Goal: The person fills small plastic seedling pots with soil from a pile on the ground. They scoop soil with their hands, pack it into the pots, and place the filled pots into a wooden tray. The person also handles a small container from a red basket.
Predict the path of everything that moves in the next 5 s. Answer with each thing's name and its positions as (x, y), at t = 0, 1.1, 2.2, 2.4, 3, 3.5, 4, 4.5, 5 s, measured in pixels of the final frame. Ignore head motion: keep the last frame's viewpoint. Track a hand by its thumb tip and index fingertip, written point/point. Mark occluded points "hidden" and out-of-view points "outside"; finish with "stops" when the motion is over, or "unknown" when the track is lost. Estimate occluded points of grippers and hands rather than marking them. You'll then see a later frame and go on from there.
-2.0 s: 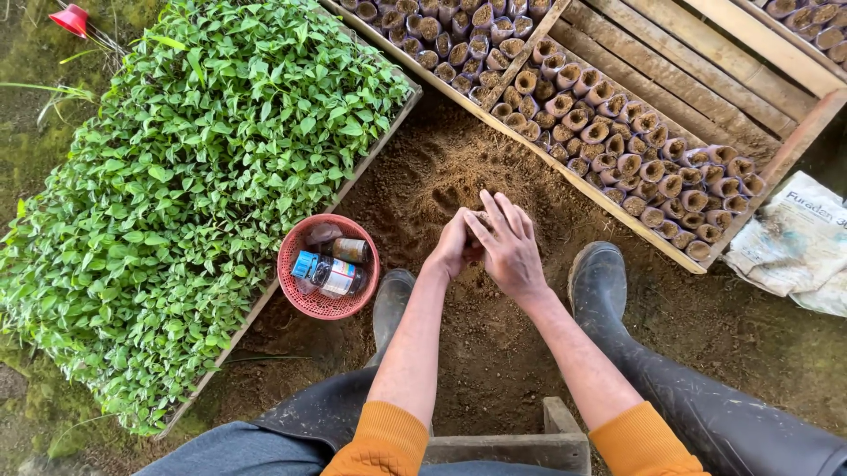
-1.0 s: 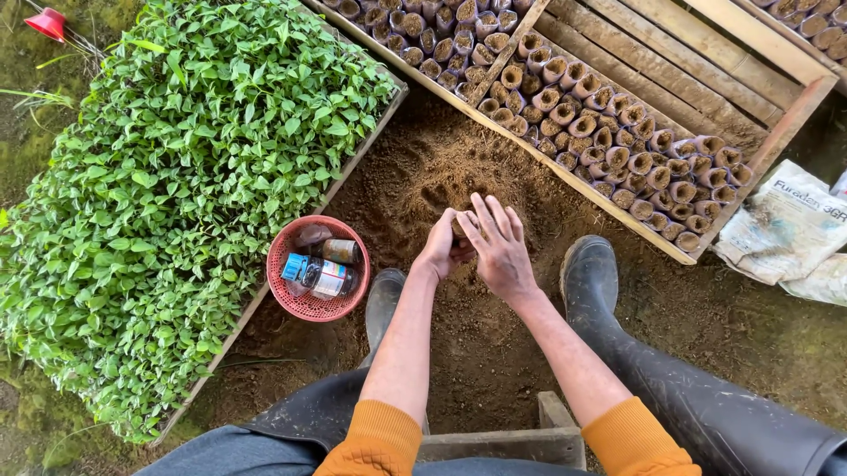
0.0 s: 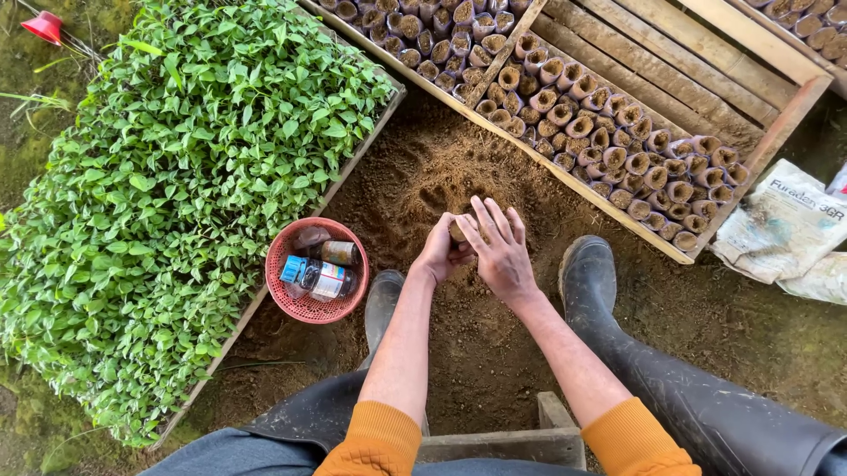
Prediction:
small soil-filled plastic seedling pot: (462, 229) (461, 227) (461, 227) (461, 229) (455, 223) (472, 233) (678, 121) (687, 137) (689, 138)
left hand: (463, 215)/(468, 234) (465, 212)/(474, 231) (463, 214)/(475, 225) (460, 216)/(476, 223) (453, 205)/(471, 216) (458, 211)/(478, 234) (445, 185)/(459, 184) (447, 229)/(408, 207) (441, 234)/(406, 209)
right hand: (491, 240)/(458, 217) (486, 240)/(464, 221) (481, 233)/(457, 223) (485, 234)/(458, 223) (477, 233)/(445, 214) (470, 245)/(471, 222) (660, 132)/(669, 121) (671, 140)/(680, 129) (681, 133)/(682, 126)

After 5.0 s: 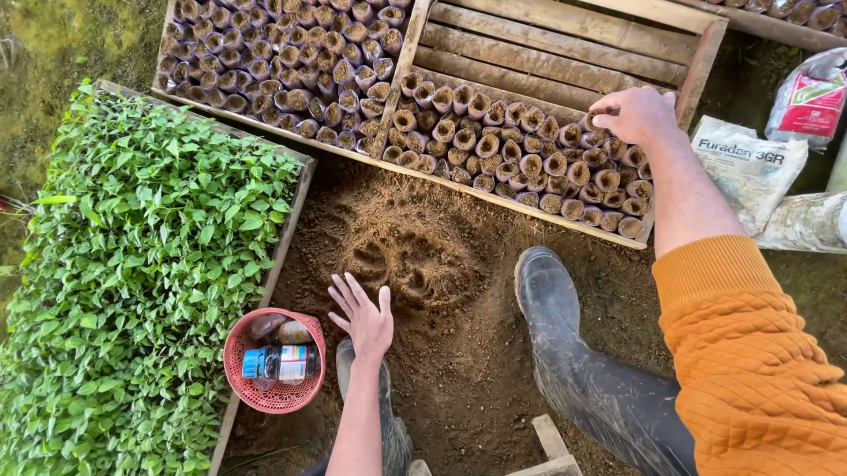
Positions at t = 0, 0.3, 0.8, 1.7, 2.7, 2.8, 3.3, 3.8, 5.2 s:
small clear plastic seedling pot: hidden hidden hidden hidden hidden hidden (256, 390) (259, 350) (276, 325)
left hand: (384, 290)/(344, 275) (374, 288)/(336, 275) (308, 312)/(359, 279) (267, 400)/(252, 389) (250, 402)/(237, 400) (251, 401)/(238, 400) (225, 401)/(222, 393) (258, 392)/(222, 402) (274, 324)/(272, 315)
right hand: (589, 120)/(590, 112) (600, 86)/(607, 62) (366, 347)/(335, 343) (295, 392)/(292, 383) (276, 382)/(280, 382) (276, 385)/(281, 384) (250, 381)/(264, 374) (269, 343)/(271, 348) (288, 319)/(285, 312)

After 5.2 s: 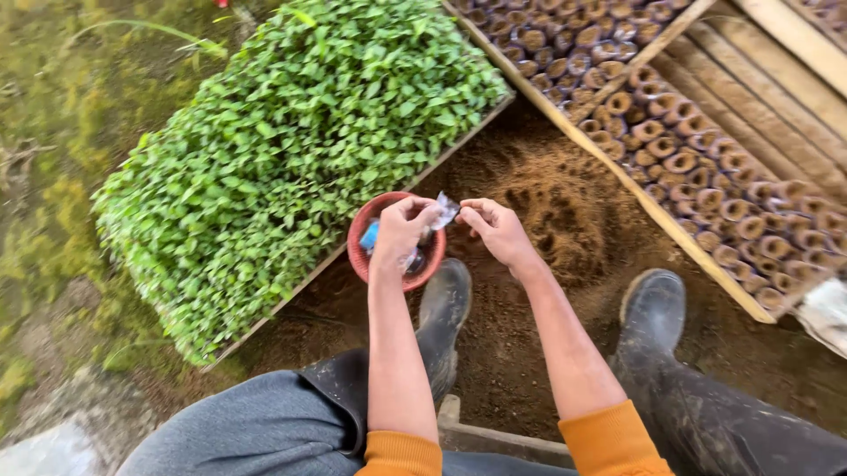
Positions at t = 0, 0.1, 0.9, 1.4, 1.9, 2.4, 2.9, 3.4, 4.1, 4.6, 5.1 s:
small clear plastic seedling pot: (442, 212) (484, 200) (611, 202) (623, 205) (593, 205) (575, 205) (555, 206) (508, 201) (529, 221) (544, 234) (556, 231)
left hand: (439, 211)/(438, 203) (488, 198)/(485, 193) (618, 178)/(621, 163) (630, 191)/(629, 175) (596, 192)/(587, 172) (576, 203)/(560, 177) (560, 204)/(533, 173) (501, 194)/(471, 172) (589, 265)/(567, 254) (561, 268)/(545, 255) (565, 259)/(563, 258)
right hand: (462, 211)/(456, 205) (485, 209)/(485, 200) (617, 213)/(610, 222) (623, 214)/(621, 219) (594, 216)/(597, 210) (586, 213)/(591, 192) (558, 233)/(573, 201) (534, 220)/(548, 185) (587, 219)/(588, 194) (576, 241)/(572, 228) (576, 261)/(594, 228)

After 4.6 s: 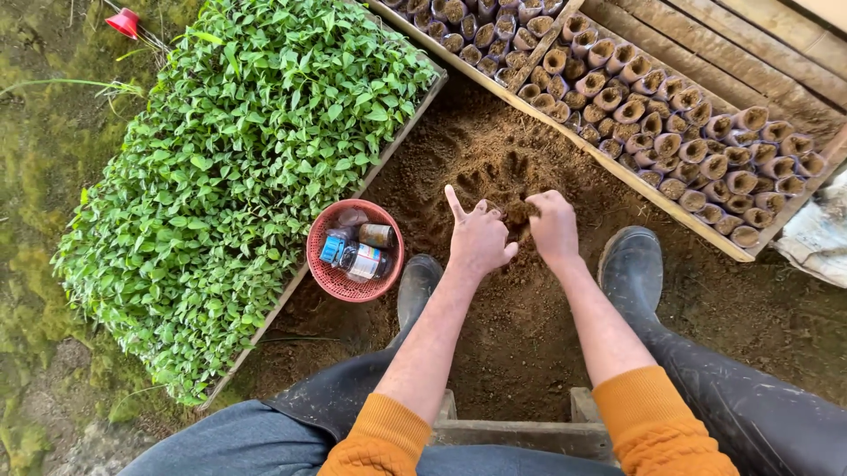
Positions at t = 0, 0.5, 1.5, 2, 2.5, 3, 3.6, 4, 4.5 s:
small clear plastic seedling pot: (492, 216) (503, 211) (447, 188) (482, 205) (465, 207) (478, 214) (494, 222) (472, 212) (476, 219)
left hand: (514, 248)/(499, 237) (516, 238)/(516, 237) (448, 211)/(471, 225) (496, 226)/(503, 238) (475, 230)/(478, 238) (496, 235)/(498, 235) (496, 241)/(512, 225) (479, 236)/(485, 241) (485, 247)/(490, 243)
right hand: (533, 214)/(526, 201) (531, 236)/(546, 198) (513, 216)/(508, 199) (531, 215)/(531, 185) (516, 221)/(510, 201) (511, 254)/(515, 208) (529, 225)/(514, 202) (522, 212)/(506, 194) (512, 208)/(506, 198)

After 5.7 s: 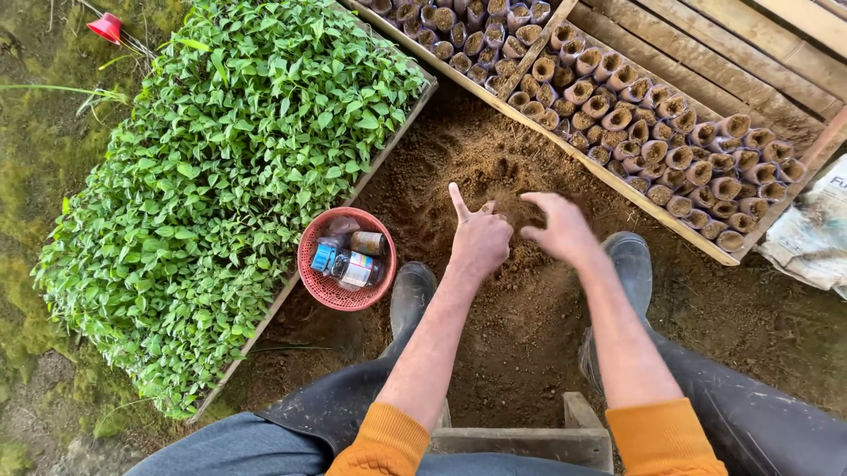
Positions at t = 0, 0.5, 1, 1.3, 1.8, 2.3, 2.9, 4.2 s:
small clear plastic seedling pot: (492, 216) (488, 220) (475, 205) (466, 200) (464, 208) (457, 208) (480, 222) (486, 225)
left hand: (498, 234)/(503, 239) (496, 248)/(498, 246) (478, 230)/(486, 233) (476, 225)/(482, 229) (474, 230)/(479, 231) (473, 230)/(475, 228) (485, 240)/(494, 244) (470, 211)/(493, 215)
right hand: (517, 233)/(520, 201) (522, 212)/(523, 199) (523, 233)/(510, 222) (483, 336)/(457, 315) (476, 275)/(480, 266) (493, 243)/(481, 233) (507, 237)/(508, 212) (487, 236)/(486, 234)

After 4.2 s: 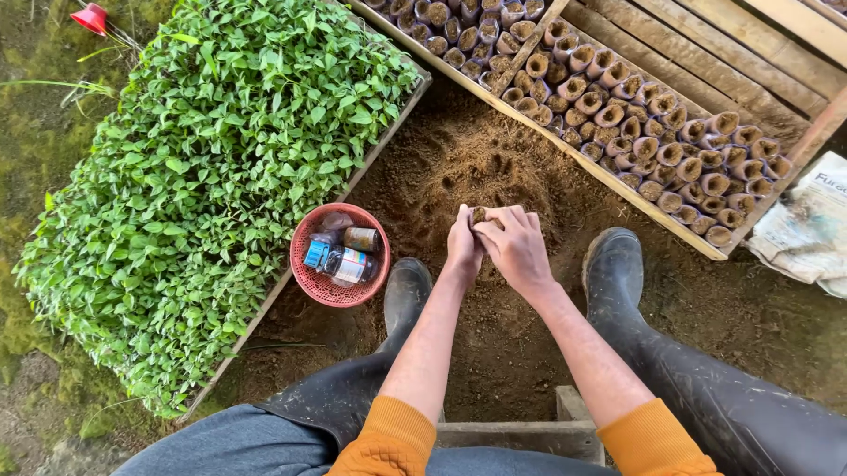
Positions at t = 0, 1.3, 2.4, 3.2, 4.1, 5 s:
small clear plastic seedling pot: (479, 219) (430, 218) (474, 227) (476, 225) (430, 209) (432, 218)
left hand: (463, 205)/(487, 210) (427, 197)/(441, 205) (480, 207)/(490, 226) (487, 208)/(486, 227) (432, 186)/(447, 198) (433, 196)/(449, 207)
right hand: (480, 231)/(479, 228) (479, 243)/(455, 233) (480, 236)/(470, 219) (478, 235)/(481, 227) (468, 302)/(470, 264) (462, 283)/(471, 252)

